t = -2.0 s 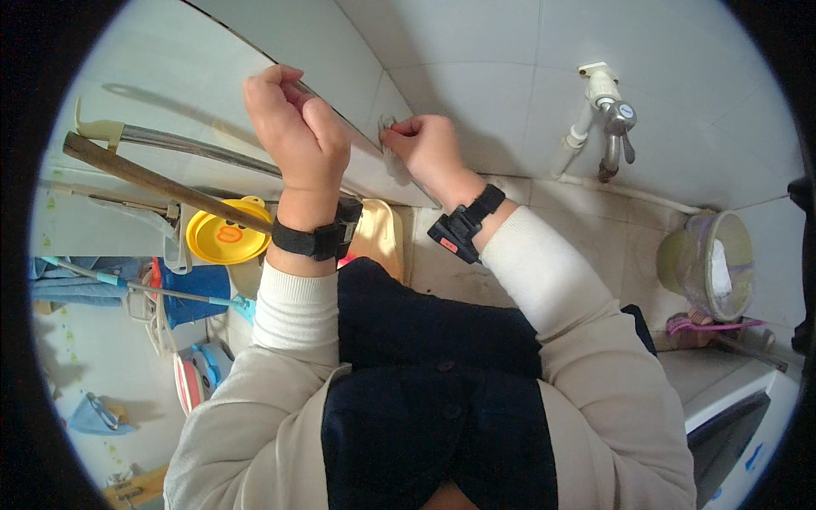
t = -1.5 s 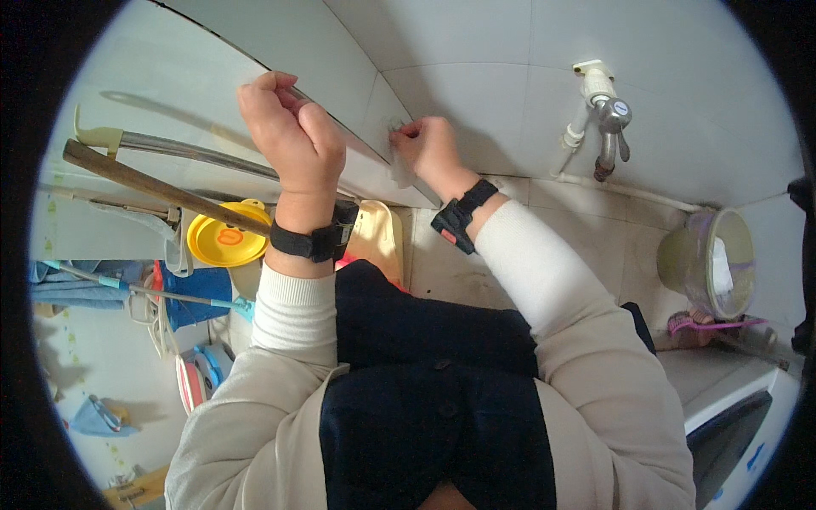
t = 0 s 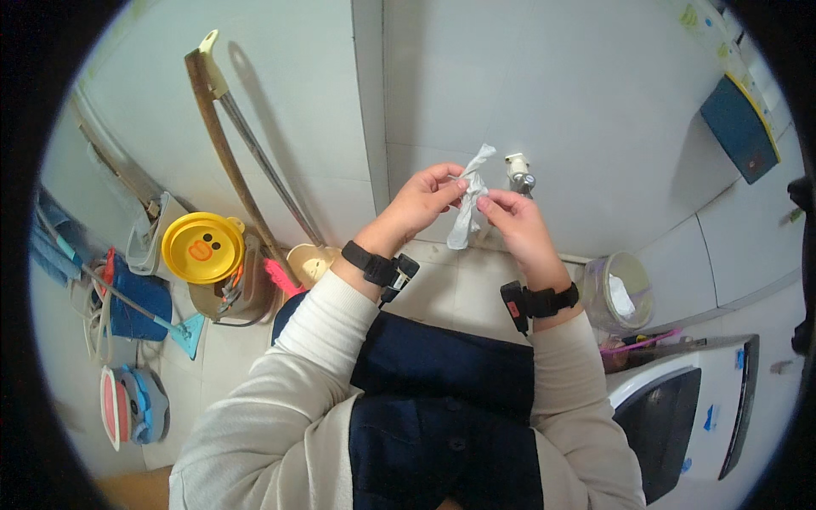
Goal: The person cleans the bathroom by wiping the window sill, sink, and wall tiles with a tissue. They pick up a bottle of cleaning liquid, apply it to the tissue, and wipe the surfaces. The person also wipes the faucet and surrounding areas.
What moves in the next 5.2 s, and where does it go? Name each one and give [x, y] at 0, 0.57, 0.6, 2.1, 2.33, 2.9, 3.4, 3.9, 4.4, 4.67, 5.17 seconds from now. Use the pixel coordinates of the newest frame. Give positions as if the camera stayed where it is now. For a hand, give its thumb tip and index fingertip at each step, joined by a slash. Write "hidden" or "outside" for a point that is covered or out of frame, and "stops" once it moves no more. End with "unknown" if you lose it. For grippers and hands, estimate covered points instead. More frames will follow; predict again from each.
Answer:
white tissue: [471, 195] [474, 207] [472, 208] [422, 211] [433, 210] [580, 169] [535, 193] [542, 178] [534, 192] [543, 191] [560, 189]
left hand: [466, 181]/[470, 180] [461, 168]/[460, 171] [460, 167]/[459, 169] [435, 194]/[424, 188] [441, 196]/[437, 181] [463, 180]/[464, 173] [487, 183]/[489, 180] [490, 178]/[493, 176] [489, 180]/[492, 179] [495, 183]/[497, 182] [484, 177]/[487, 177]
right hand: [486, 196]/[476, 200] [505, 185]/[499, 187] [505, 185]/[499, 186] [439, 223]/[447, 213] [435, 220]/[443, 203] [585, 163]/[584, 160] [527, 181]/[531, 180] [552, 175]/[550, 178] [527, 190]/[544, 187] [526, 185]/[547, 188] [571, 172]/[558, 191]

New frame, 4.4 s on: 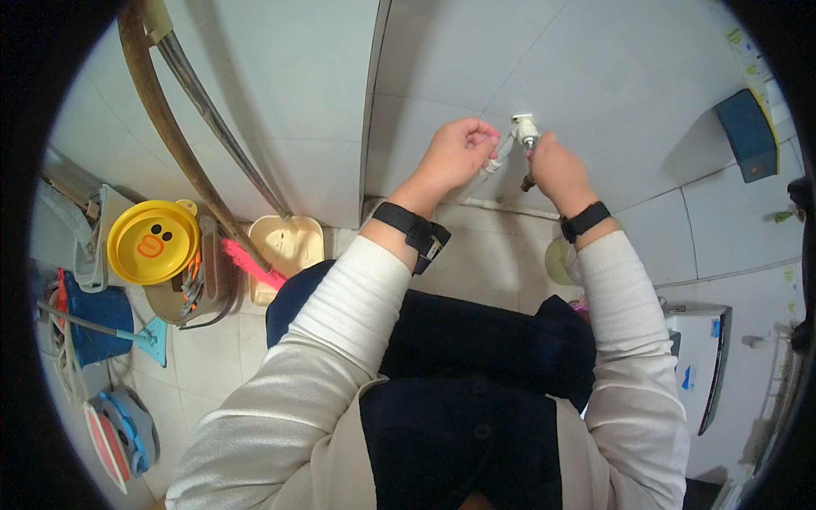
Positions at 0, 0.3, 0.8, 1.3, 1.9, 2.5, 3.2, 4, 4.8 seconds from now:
white tissue: [535, 156] [545, 155] [564, 154] [544, 169] [549, 196] [534, 172] [520, 177] [521, 174] [521, 189]
left hand: [496, 141]/[497, 139] [502, 145]/[503, 144] [491, 137]/[492, 137] [493, 141]/[493, 141] [491, 142]/[489, 144] [487, 155]/[486, 155] [478, 167]/[480, 167] [473, 174]/[479, 171] [476, 178]/[481, 174]
right hand: [529, 152]/[547, 151] [529, 147]/[549, 152] [579, 139]/[561, 156] [547, 166]/[550, 175] [551, 168]/[561, 184] [529, 173]/[537, 174] [538, 168]/[520, 165] [533, 160]/[517, 164] [529, 183]/[514, 177]

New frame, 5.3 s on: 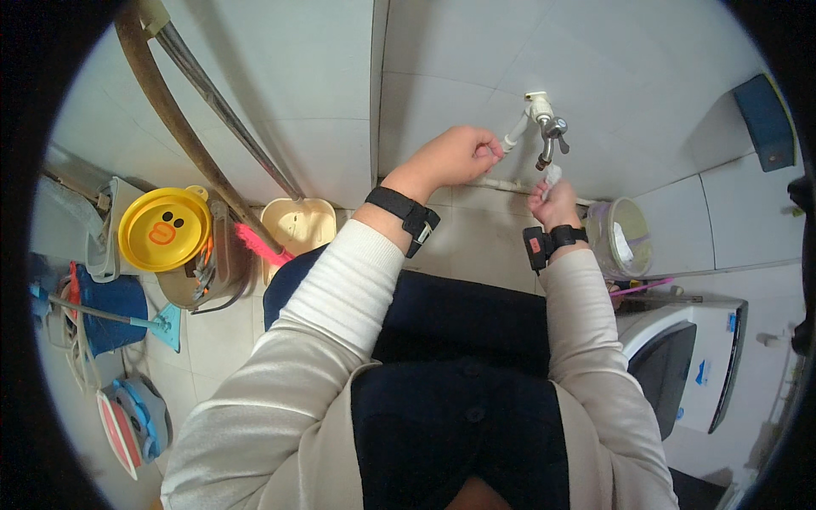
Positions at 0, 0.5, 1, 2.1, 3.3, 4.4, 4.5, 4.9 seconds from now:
white tissue: [551, 180] [547, 90] [580, 121] [595, 107] [481, 119] [477, 116] [499, 95] [479, 108]
left hand: [490, 160]/[495, 156] [500, 161]/[503, 154] [489, 163]/[497, 157] [485, 165]/[489, 158] [478, 122]/[469, 132] [462, 118]/[458, 123] [479, 98]/[474, 99] [465, 107]/[459, 112]
right hand: [553, 170]/[542, 170] [563, 98]/[558, 91] [593, 121]/[585, 112] [601, 105]/[598, 102] [482, 123]/[477, 135] [477, 117]/[464, 131] [496, 98]/[480, 110] [475, 110]/[460, 120]

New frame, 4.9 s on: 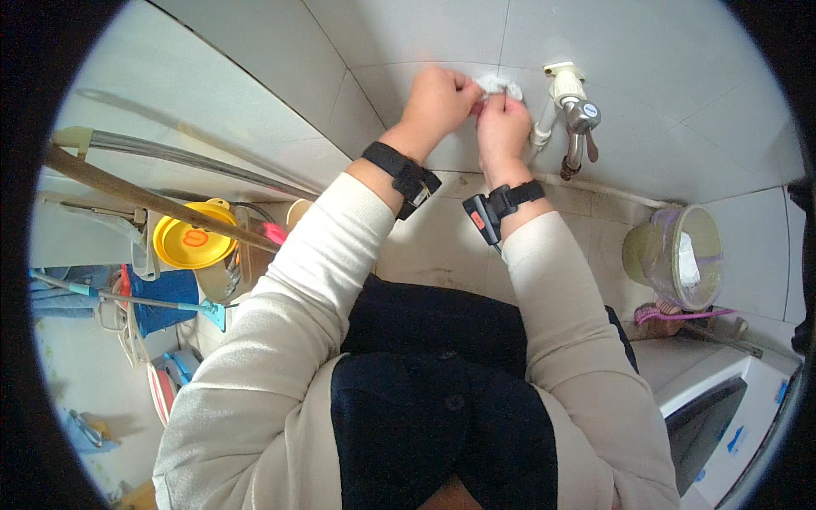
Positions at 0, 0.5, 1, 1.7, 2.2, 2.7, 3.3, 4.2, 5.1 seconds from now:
white tissue: [498, 87] [515, 75] [519, 72] [528, 96] [539, 89] [533, 79] [505, 124] [528, 84] [548, 98]
left hand: [477, 88]/[473, 94] [494, 72]/[488, 78] [495, 70]/[484, 75] [520, 95]/[509, 94] [525, 91]/[518, 91] [515, 88]/[515, 87] [485, 136]/[487, 127] [496, 121]/[512, 99] [501, 146]/[535, 106]
right hand: [494, 90]/[478, 102] [507, 78]/[486, 79] [510, 73]/[491, 80] [520, 94]/[502, 97] [532, 91]/[516, 96] [524, 84]/[511, 88] [491, 119]/[484, 130] [515, 98]/[506, 106] [538, 102]/[533, 112]

